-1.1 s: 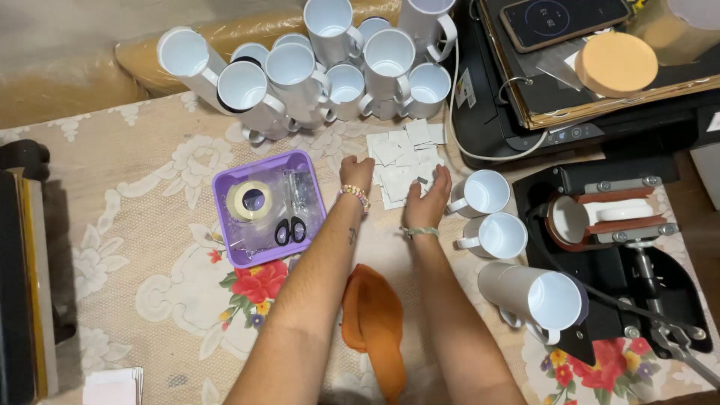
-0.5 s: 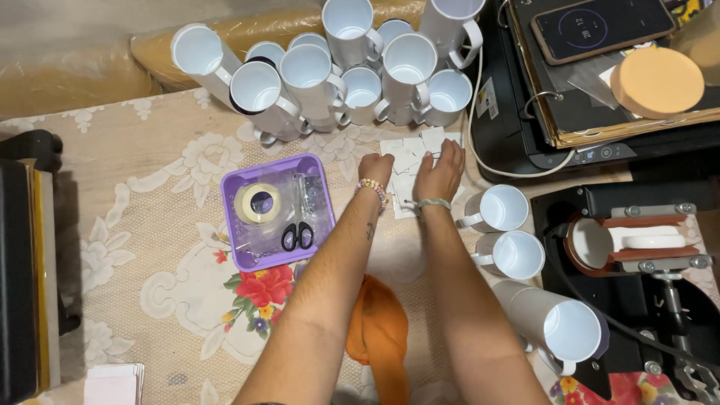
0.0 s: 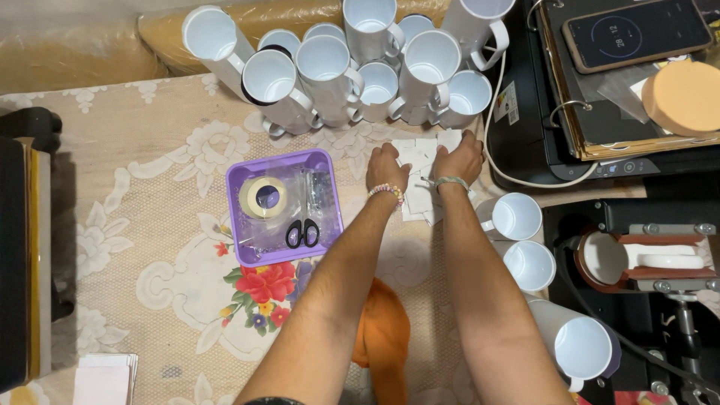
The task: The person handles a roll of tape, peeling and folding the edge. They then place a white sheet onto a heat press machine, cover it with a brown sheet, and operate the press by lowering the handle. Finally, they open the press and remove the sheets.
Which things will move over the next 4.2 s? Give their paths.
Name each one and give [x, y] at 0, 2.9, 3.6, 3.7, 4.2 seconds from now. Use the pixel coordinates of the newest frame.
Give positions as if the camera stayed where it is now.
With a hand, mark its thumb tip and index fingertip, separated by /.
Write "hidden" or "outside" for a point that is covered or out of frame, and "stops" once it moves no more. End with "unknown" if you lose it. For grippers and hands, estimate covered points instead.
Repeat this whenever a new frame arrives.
left hand: [408, 167]/[396, 157] outside [252, 380]/[258, 375] [249, 376]/[255, 368] [266, 289]/[280, 276]
right hand: [442, 147]/[467, 132] [340, 320]/[343, 303] [293, 209]/[285, 201] [305, 217]/[300, 212] [305, 204]/[298, 199]

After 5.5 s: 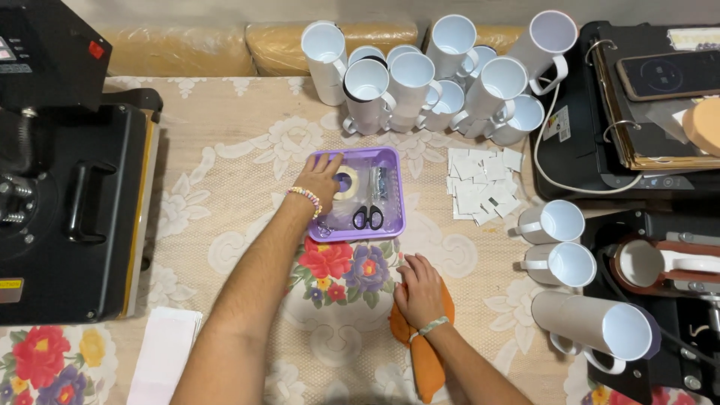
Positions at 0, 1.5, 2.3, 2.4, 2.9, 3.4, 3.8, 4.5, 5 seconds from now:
left hand: [329, 197]/[334, 193] [318, 193]/[327, 166] [306, 348]/[312, 332] [310, 352]/[319, 338] outside/[263, 401] outside/[188, 404] outside [296, 365]/[298, 346] [342, 363]/[346, 354]
right hand: [397, 284]/[398, 271] [396, 285]/[398, 272] [393, 282]/[398, 268] [381, 283]/[393, 267] [234, 342]/[188, 346] [59, 375]/[63, 371] [117, 333]/[105, 338] [468, 228]/[478, 210] outside

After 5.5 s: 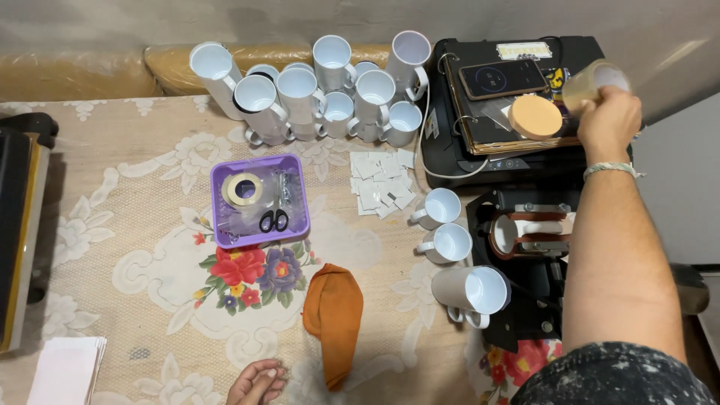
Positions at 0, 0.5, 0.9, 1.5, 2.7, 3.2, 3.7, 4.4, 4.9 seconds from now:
large roll of clear packing tape: [595, 88] [328, 222] outside outside outside outside outside outside outside
left hand: [273, 372]/[277, 364] [232, 381]/[247, 348] outside/[79, 388] outside/[31, 400] outside outside outside outside outside
right hand: [588, 100]/[597, 101] [361, 253]/[362, 239] outside outside outside outside outside outside outside

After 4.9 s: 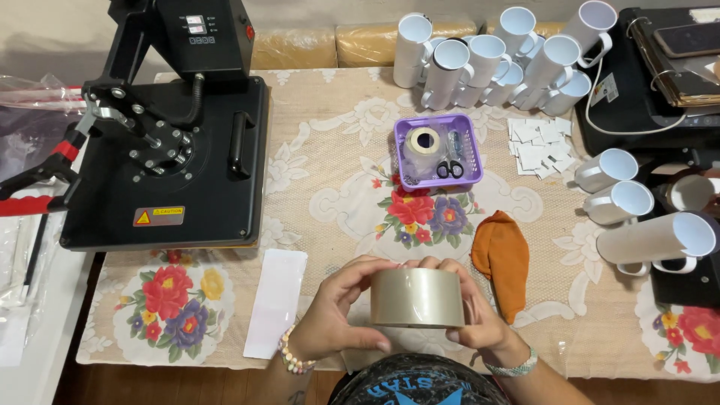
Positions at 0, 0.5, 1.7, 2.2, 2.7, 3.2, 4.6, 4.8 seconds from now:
large roll of clear packing tape: [416, 298] [411, 305] [423, 270] [423, 267] [426, 269] [415, 292] [413, 333] [413, 329]
left hand: [389, 340]/[394, 267] [406, 344]/[398, 276] [408, 305]/[398, 279] [398, 302]/[397, 277] [394, 305]/[394, 283] [378, 306]/[370, 249] [389, 303]/[379, 251] [385, 297]/[376, 256]
right hand: [449, 335]/[441, 297] [436, 328]/[432, 291] [440, 307]/[443, 276] [438, 301]/[450, 280] [438, 301]/[447, 282] [450, 312]/[427, 271] [433, 380]/[445, 393] [413, 346]/[445, 392]

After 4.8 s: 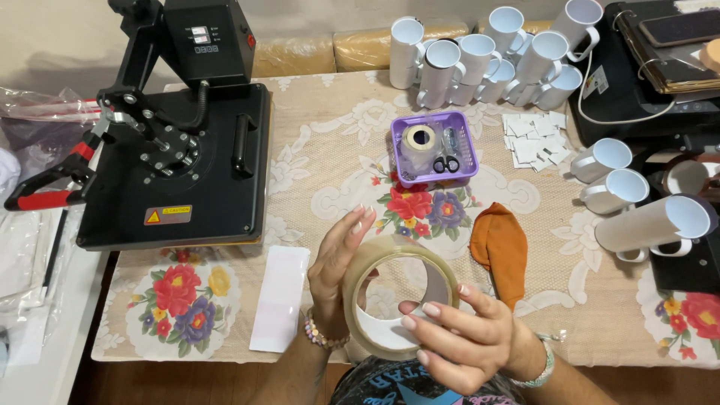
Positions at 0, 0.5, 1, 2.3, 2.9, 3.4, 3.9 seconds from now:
left hand: [372, 267]/[363, 229] [365, 280]/[372, 249] [378, 278]/[376, 245] [376, 278]/[378, 249] stops
right hand: [403, 317]/[430, 354] [394, 332]/[415, 286] [392, 328]/[407, 280] [390, 339]/[429, 293] [390, 345]/[430, 298] [391, 342]/[428, 297] [395, 340]/[430, 296]

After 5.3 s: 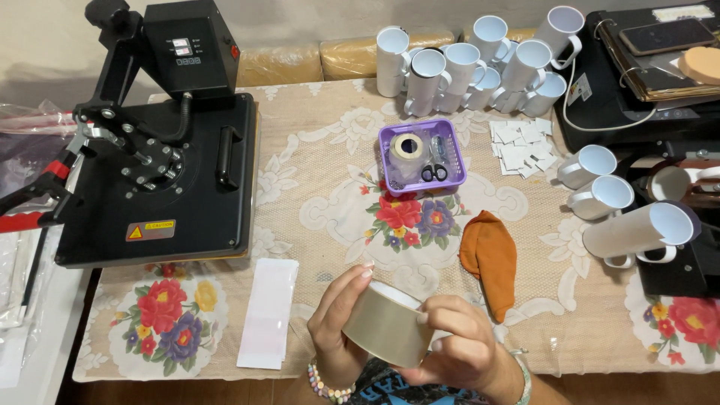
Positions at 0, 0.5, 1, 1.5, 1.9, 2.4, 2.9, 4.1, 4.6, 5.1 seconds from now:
large roll of clear packing tape: [389, 324] [389, 324] [395, 299] [432, 264] [435, 258] [429, 256] [423, 257] [424, 265] [426, 267] [388, 287]
left hand: [373, 308]/[366, 276] [372, 307]/[364, 275] [364, 286]/[369, 247] [398, 289]/[395, 274] [383, 283]/[388, 268] [386, 277]/[385, 269] [388, 274]/[389, 266] [390, 272]/[389, 270] [381, 281]/[388, 284] [428, 337]/[346, 251]
right hand: [401, 372]/[444, 345] [400, 370]/[444, 347] [413, 351]/[416, 288] [398, 306]/[425, 286] [399, 294]/[417, 280] [397, 296]/[414, 279] [387, 295]/[415, 275] [387, 304]/[413, 284] [390, 310]/[417, 285] [433, 313]/[413, 286]

